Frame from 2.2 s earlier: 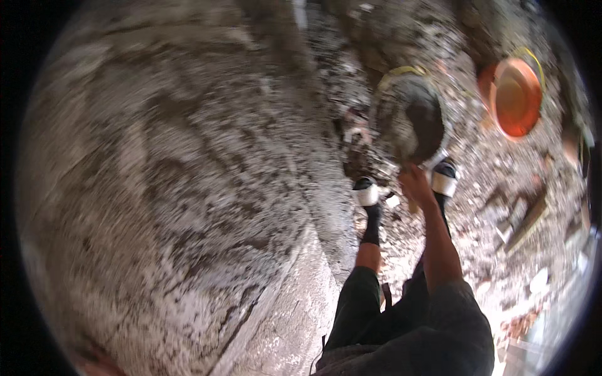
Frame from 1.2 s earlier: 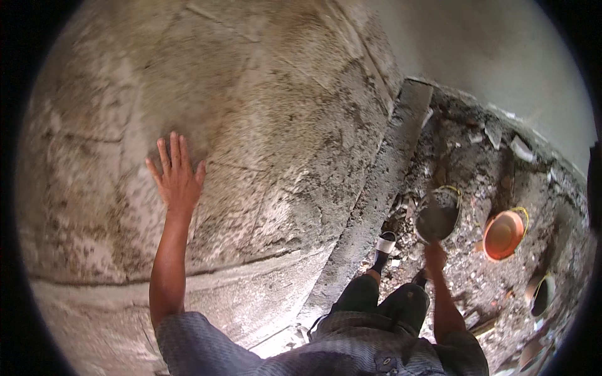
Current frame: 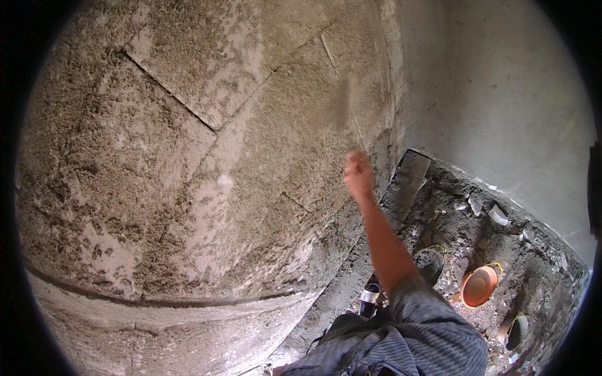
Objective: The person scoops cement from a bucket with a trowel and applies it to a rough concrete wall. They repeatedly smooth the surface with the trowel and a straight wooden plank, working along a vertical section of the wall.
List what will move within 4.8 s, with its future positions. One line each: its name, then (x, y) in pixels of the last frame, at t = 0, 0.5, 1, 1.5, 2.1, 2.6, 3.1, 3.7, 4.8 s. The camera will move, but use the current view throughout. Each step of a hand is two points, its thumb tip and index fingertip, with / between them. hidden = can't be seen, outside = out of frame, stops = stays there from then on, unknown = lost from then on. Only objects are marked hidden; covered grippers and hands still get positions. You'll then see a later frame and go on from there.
pointed trowel with wooden handle: (346, 127) (341, 44) (323, 14) (328, 69) (335, 281) (552, 303) (427, 288) (274, 179) (361, 284)
left hand: (299, 359)/(293, 359) (289, 319)/(285, 321) (286, 312)/(283, 315) (295, 327)/(294, 331) outside (328, 369)/(324, 369) (298, 342)/(295, 340) outside (186, 367)/(194, 371)
right hand: (346, 161)/(344, 158) (342, 78)/(339, 80) (334, 41)/(336, 50) (321, 98)/(322, 105) (368, 300)/(367, 290) (521, 310)/(522, 306) (426, 307)/(426, 311) (254, 222)/(267, 217) (361, 312)/(366, 312)

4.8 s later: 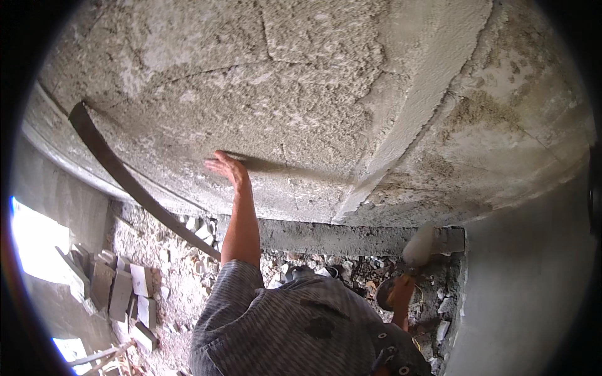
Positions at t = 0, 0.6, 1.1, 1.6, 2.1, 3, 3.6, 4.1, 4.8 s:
pointed trowel with wooden handle: (415, 258) (397, 131) (304, 184) (307, 184) (445, 326) (356, 366) (380, 339) (377, 344) (409, 313)
left hand: (216, 151)/(205, 161) (237, 137)/(224, 152) (251, 285)/(242, 292) (260, 281)/(258, 282) (242, 256)/(243, 245) (395, 323)/(399, 318) (398, 341)/(400, 337) (395, 346)/(395, 346) (404, 261)/(400, 258)
right hand: (401, 275)/(400, 278) (379, 189)/(381, 172) (314, 203)/(319, 195) (316, 202)/(322, 196) (429, 335)/(428, 336) (356, 367)/(356, 368) (391, 347)/(391, 349) (383, 338)/(383, 339) (404, 327)/(407, 323)

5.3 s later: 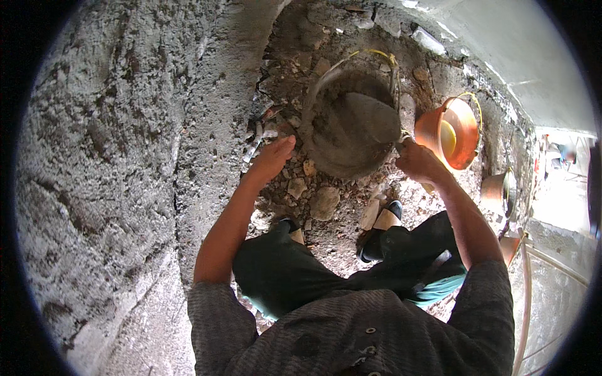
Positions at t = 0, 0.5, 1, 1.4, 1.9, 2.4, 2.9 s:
pointed trowel with wooden handle: (386, 128) (340, 132) (360, 129) (314, 51) hidden (185, 31) (367, 134)
left hand: (293, 138)/(288, 140) (304, 139)/(298, 138) (235, 118)/(225, 108) unknown
right hand: (401, 159)/(401, 154) (334, 151)/(333, 154) (368, 157)/(356, 151) (321, 62)/(306, 59) unknown

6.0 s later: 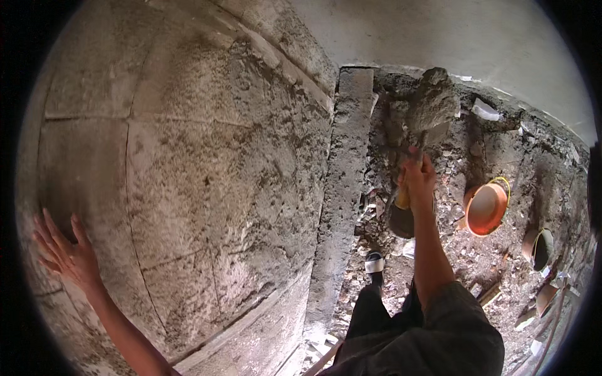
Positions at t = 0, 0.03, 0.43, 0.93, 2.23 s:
pointed trowel with wooden handle: (425, 127) (423, 121) (314, 120) (317, 114) (291, 126)
right hand: (410, 165)/(407, 158) (406, 154)/(404, 148) (311, 143)/(316, 140) (313, 132)/(315, 135) (282, 150)/(285, 148)

